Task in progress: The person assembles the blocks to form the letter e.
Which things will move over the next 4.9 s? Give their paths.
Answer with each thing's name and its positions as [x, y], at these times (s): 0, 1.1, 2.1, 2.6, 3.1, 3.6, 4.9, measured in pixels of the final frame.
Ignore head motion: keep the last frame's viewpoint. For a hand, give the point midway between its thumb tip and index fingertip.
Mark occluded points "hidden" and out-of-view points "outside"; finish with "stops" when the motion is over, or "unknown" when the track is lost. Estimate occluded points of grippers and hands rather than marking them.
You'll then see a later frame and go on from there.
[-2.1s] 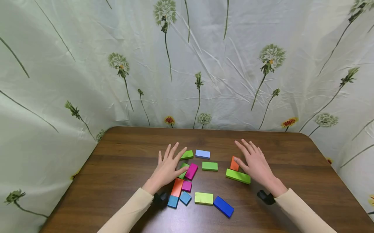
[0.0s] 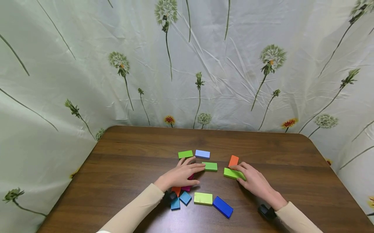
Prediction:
long lime green block: [235, 175] [226, 173] [227, 174] [228, 173] [227, 170] stops
left hand: [201, 176] [198, 182] [211, 182] stops
right hand: [233, 175] [225, 174] [231, 164] [232, 163] [233, 161] stops

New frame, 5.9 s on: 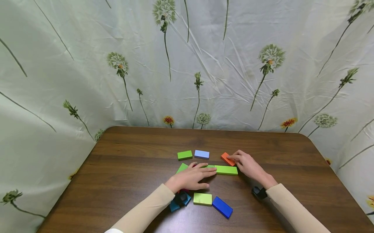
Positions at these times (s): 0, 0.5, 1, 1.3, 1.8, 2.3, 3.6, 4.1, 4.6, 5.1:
right hand: [231, 160] [233, 161] [231, 165] [230, 165] [230, 164] [229, 163] [229, 166] [230, 169] unknown

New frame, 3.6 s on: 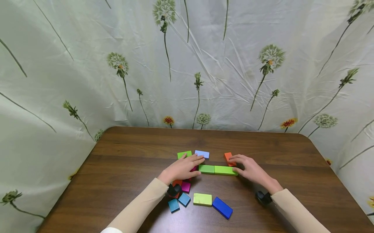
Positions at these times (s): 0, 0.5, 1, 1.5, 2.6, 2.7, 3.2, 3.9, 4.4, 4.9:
light blue block: [202, 154] [202, 154] [202, 155] [202, 154] [217, 149] [218, 149] [220, 149] stops
left hand: [201, 168] [201, 162] [201, 155] [201, 154] [215, 148] [215, 148] [217, 148] [218, 146] [219, 146] [210, 144]

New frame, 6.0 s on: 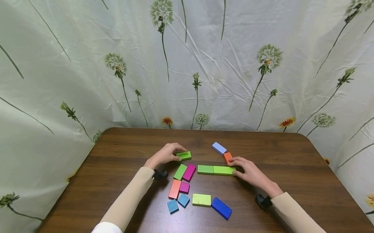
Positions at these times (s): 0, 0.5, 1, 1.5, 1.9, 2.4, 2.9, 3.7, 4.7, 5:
grass green block: [183, 156] [184, 156] [190, 151] [196, 147] [201, 145] [205, 144] [207, 144] stops
left hand: [182, 156] [182, 157] [187, 151] [194, 147] [199, 145] [203, 144] [205, 144] [213, 150] [207, 146] [204, 147]

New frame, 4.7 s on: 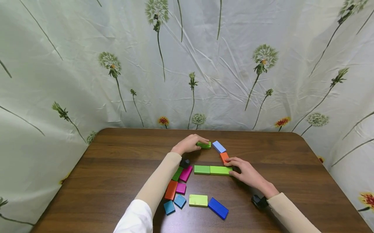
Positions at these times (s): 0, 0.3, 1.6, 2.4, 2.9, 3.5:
left hand: [203, 147] [201, 147] [203, 144] [201, 144] [192, 149] [185, 164]

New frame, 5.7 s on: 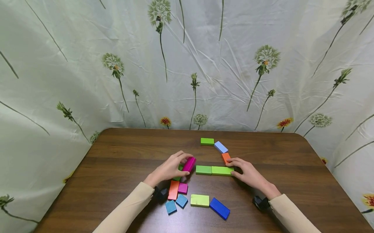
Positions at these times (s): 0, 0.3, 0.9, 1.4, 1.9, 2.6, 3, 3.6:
magenta rectangular block: [189, 166] [187, 162] [185, 154] [187, 148] [190, 145] [192, 144] [194, 144] [195, 144]
left hand: [189, 166] [187, 162] [185, 154] [187, 149] [189, 146] [191, 144] [193, 143] [195, 143]

